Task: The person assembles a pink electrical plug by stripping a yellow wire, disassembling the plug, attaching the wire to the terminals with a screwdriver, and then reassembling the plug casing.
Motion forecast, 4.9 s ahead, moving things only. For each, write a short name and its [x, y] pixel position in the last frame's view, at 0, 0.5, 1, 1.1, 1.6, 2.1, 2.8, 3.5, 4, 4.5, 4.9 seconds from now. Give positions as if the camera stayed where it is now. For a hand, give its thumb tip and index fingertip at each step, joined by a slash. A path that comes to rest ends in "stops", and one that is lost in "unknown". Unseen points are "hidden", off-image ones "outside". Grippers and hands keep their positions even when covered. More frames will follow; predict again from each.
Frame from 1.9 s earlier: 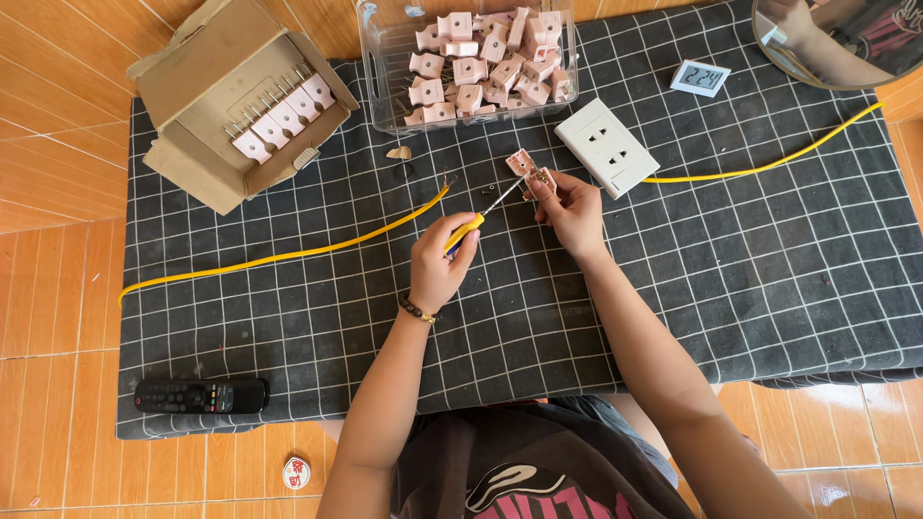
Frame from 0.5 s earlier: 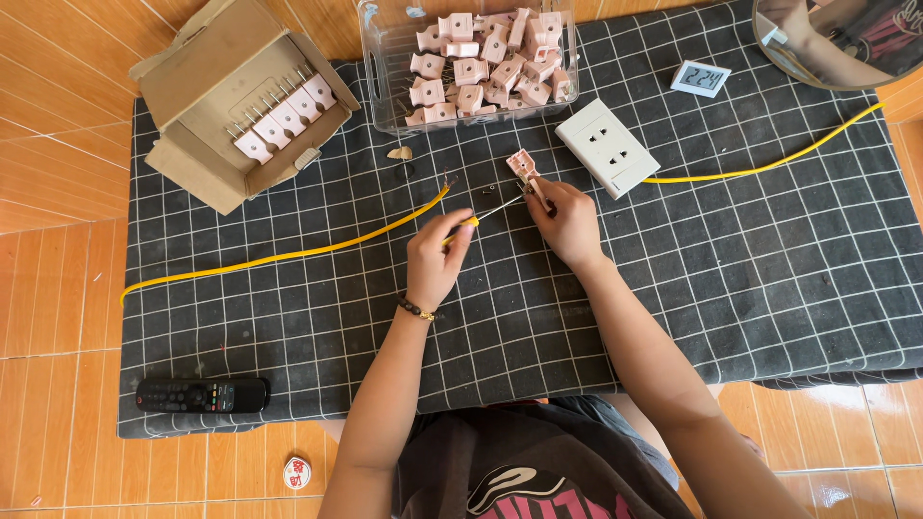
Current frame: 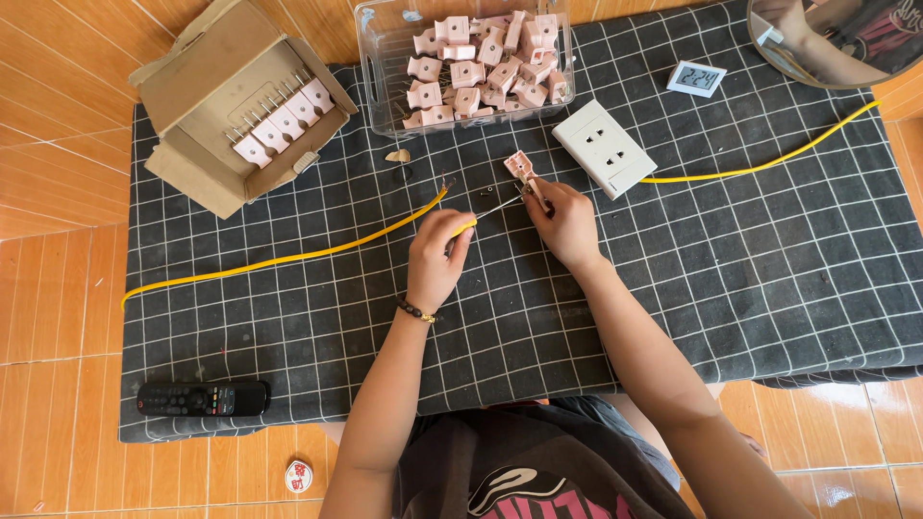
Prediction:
yellow-handled screwdriver: [473, 221] [474, 221] [473, 223] [473, 223] [473, 222] [473, 221] [476, 222] [459, 214] [461, 215] [463, 215] [437, 247]
pink plug body with prongs: [535, 190] [536, 191] [534, 192] [534, 192] [534, 192] [533, 193] [536, 192] [543, 185] [538, 188] [538, 188] [519, 201]
left hand: [471, 227]/[475, 213] [469, 228]/[471, 213] [459, 225]/[455, 203] [459, 226]/[456, 204] [471, 227]/[473, 216] [469, 227]/[474, 218] [474, 228]/[476, 220] [459, 223]/[457, 211] [462, 224]/[462, 213] [464, 223]/[460, 212] [463, 220]/[470, 211]
right hand: [528, 196]/[531, 181] [531, 196]/[532, 181] [530, 199]/[532, 181] [529, 199]/[531, 181] [529, 198]/[531, 181] [530, 199]/[531, 182] [531, 195]/[533, 181] [550, 174]/[533, 184] [541, 179]/[525, 185] [545, 180]/[530, 182] [526, 190]/[505, 198]

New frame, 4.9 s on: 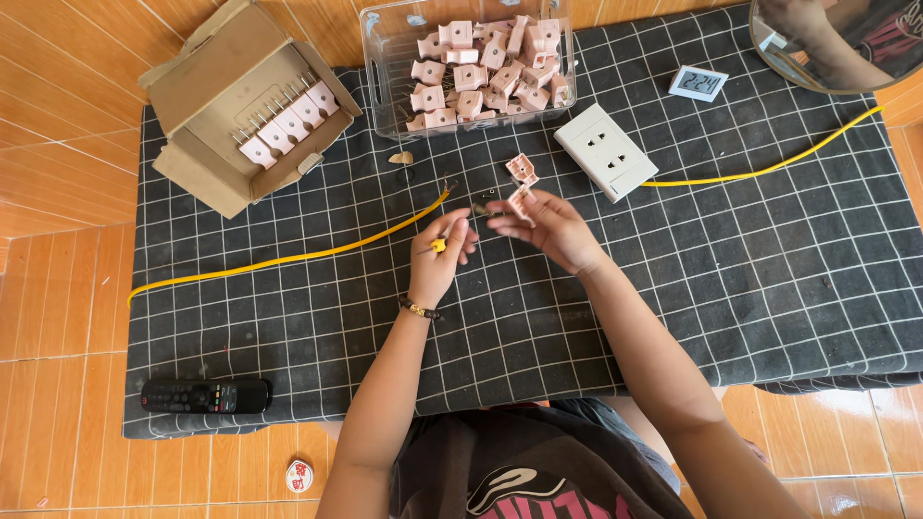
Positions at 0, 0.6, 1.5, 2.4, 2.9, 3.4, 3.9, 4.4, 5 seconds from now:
yellow-handled screwdriver: [438, 248] [438, 255] [456, 272] [435, 258] [442, 224] [462, 207] [462, 216] [468, 221] [471, 221]
pink plug body with prongs: [521, 203] [511, 215] [504, 239] [511, 226] [533, 198] [541, 187] [540, 187] [535, 190] [530, 191]
left hand: [465, 221]/[471, 213] [469, 224]/[473, 220] [483, 233]/[492, 233] [460, 224]/[469, 215] [472, 230]/[457, 205] [452, 222]/[455, 203] [454, 224]/[454, 213] [466, 225]/[463, 215] [465, 227]/[465, 226]
right hand: [527, 192]/[506, 199] [511, 207]/[496, 223] [494, 235]/[497, 253] [503, 225]/[502, 234] [530, 189]/[523, 193] [534, 181]/[532, 180] [529, 183]/[531, 178] [523, 190]/[525, 182] [523, 195]/[529, 184]

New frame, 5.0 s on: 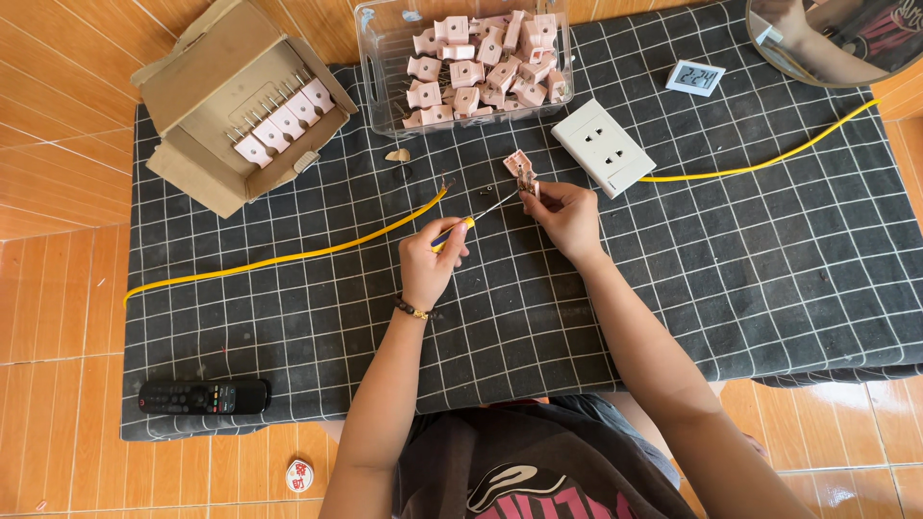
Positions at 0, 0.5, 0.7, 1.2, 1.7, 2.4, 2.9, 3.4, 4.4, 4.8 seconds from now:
yellow-handled screwdriver: [470, 221] [472, 222] [471, 221] [471, 222] [471, 221] [477, 227] [498, 250] stops
pink plug body with prongs: [529, 189] [531, 187] [530, 189] [531, 189] [531, 188] [555, 170] [542, 178] [531, 185] [512, 213] [510, 214]
pink plug cover: [518, 164] [518, 164] [518, 164] [518, 164] [518, 164] [518, 164] [519, 174] [518, 179] [484, 219] [487, 226]
left hand: [464, 227]/[464, 225] [466, 226]/[469, 214] [467, 225]/[471, 216] [466, 227]/[470, 209] [467, 228]/[465, 209] [476, 232]/[477, 220] [497, 254]/[502, 247] [497, 258]/[501, 250] [486, 239]/[477, 203] [491, 244]/[485, 219]
right hand: [522, 194]/[528, 182] [526, 194]/[531, 187] [524, 194]/[530, 187] [525, 195]/[533, 188] [524, 196]/[532, 189] [551, 173]/[553, 173] [543, 180]/[540, 184] [530, 184]/[518, 185] [517, 204]/[496, 210] [514, 205]/[496, 213]

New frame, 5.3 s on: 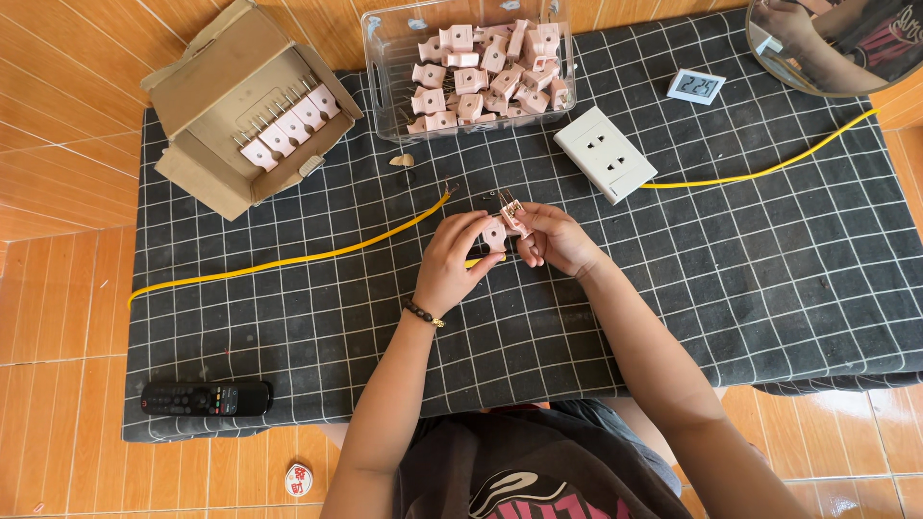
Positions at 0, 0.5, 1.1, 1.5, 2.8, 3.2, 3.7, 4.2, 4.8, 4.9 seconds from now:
pink plug body with prongs: [513, 218] [514, 215] [500, 228] [498, 221] [503, 220] [531, 192] [539, 188] [526, 197] [514, 201] [512, 203]
pink plug cover: [493, 234] [487, 229] [492, 230] [493, 224] [496, 220] [531, 190] [538, 186] [525, 196] [511, 201] [509, 203]
left hand: [503, 252]/[493, 220] [499, 249]/[480, 212] [502, 248]/[489, 214] [496, 245]/[493, 213] [499, 244]/[496, 214] [482, 228]/[482, 207] [483, 220]/[490, 211] [486, 216]/[491, 209] [502, 215]/[503, 207] [504, 216]/[505, 210]
right hand: [516, 212]/[504, 219] [512, 209]/[505, 216] [504, 216]/[484, 220] [495, 230]/[484, 219] [489, 229]/[486, 216] [524, 196]/[521, 187] [530, 187]/[526, 186] [517, 198]/[517, 193] [497, 221]/[502, 198] [496, 224]/[501, 197]

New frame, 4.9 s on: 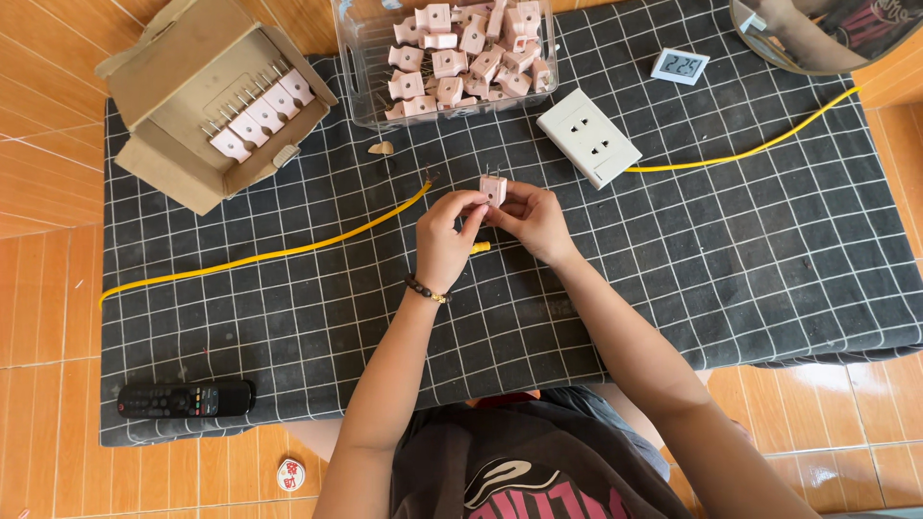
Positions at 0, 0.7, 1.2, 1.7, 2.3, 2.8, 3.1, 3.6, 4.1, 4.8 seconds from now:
pink plug body with prongs: [493, 190] [483, 195] [474, 196] [454, 188] [458, 192] [461, 192] [465, 194] [486, 207] [478, 199] [522, 164]
pink plug cover: [490, 190] [481, 195] [474, 196] [451, 188] [455, 192] [460, 193] [462, 194] [483, 208] [477, 199] [522, 164]
left hand: [485, 205]/[486, 198] [491, 207]/[479, 183] [479, 201]/[471, 185] [454, 186]/[449, 172] [460, 189]/[452, 177] [464, 189]/[457, 178] [466, 191]/[460, 180] [485, 205]/[480, 194] [480, 201]/[473, 190] [487, 261]/[492, 222]
right hand: [478, 212]/[482, 185] [476, 216]/[480, 171] [473, 227]/[474, 178] [487, 213]/[476, 196] [484, 211]/[482, 201] [481, 210]/[484, 209] [481, 202]/[484, 203] [491, 197]/[485, 204] [478, 214]/[476, 200] [521, 175]/[520, 170]

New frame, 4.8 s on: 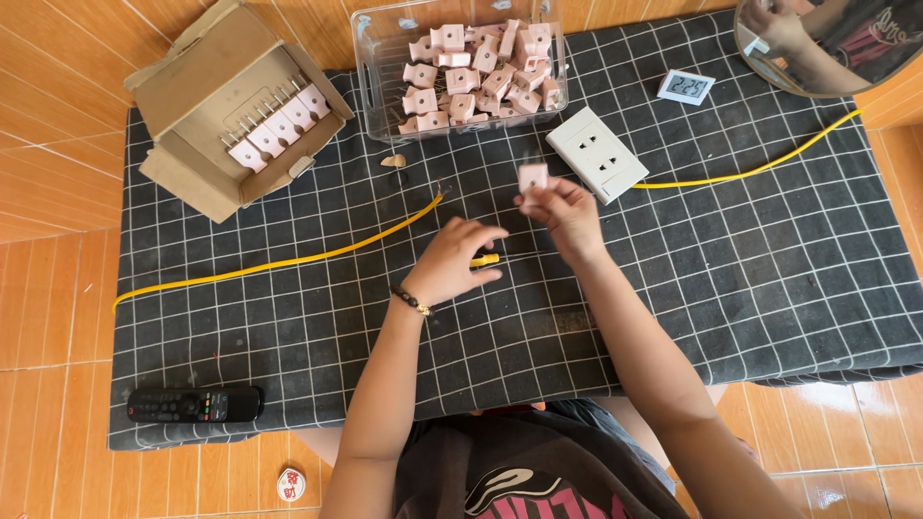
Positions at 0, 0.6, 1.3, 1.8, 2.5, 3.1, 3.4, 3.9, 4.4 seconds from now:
yellow-handled screwdriver: [493, 259] [482, 207] [488, 218] [485, 214] [483, 213] [483, 214] [481, 227] [475, 223] [480, 208]
pink plug body with prongs: [534, 179] [550, 166] [545, 169] [543, 174] [542, 176] [541, 176] [533, 181] [528, 181] [540, 176]
pink plug cover: [534, 179] [550, 166] [545, 169] [541, 175] [539, 177] [538, 177] [530, 182] [525, 182] [537, 178]
left hand: [498, 273]/[503, 234] [483, 217]/[477, 201] [483, 225]/[481, 219] [479, 217]/[479, 206] [479, 217]/[478, 199] [469, 214]/[467, 192] [476, 215]/[472, 195] [464, 211]/[455, 189] [477, 213]/[469, 183]
right hand: [533, 189]/[531, 184] [548, 179]/[544, 173] [540, 183]/[543, 175] [536, 188]/[550, 178] [532, 189]/[550, 178] [531, 189]/[549, 179] [527, 195]/[541, 182] [523, 197]/[540, 184] [531, 190]/[548, 178]

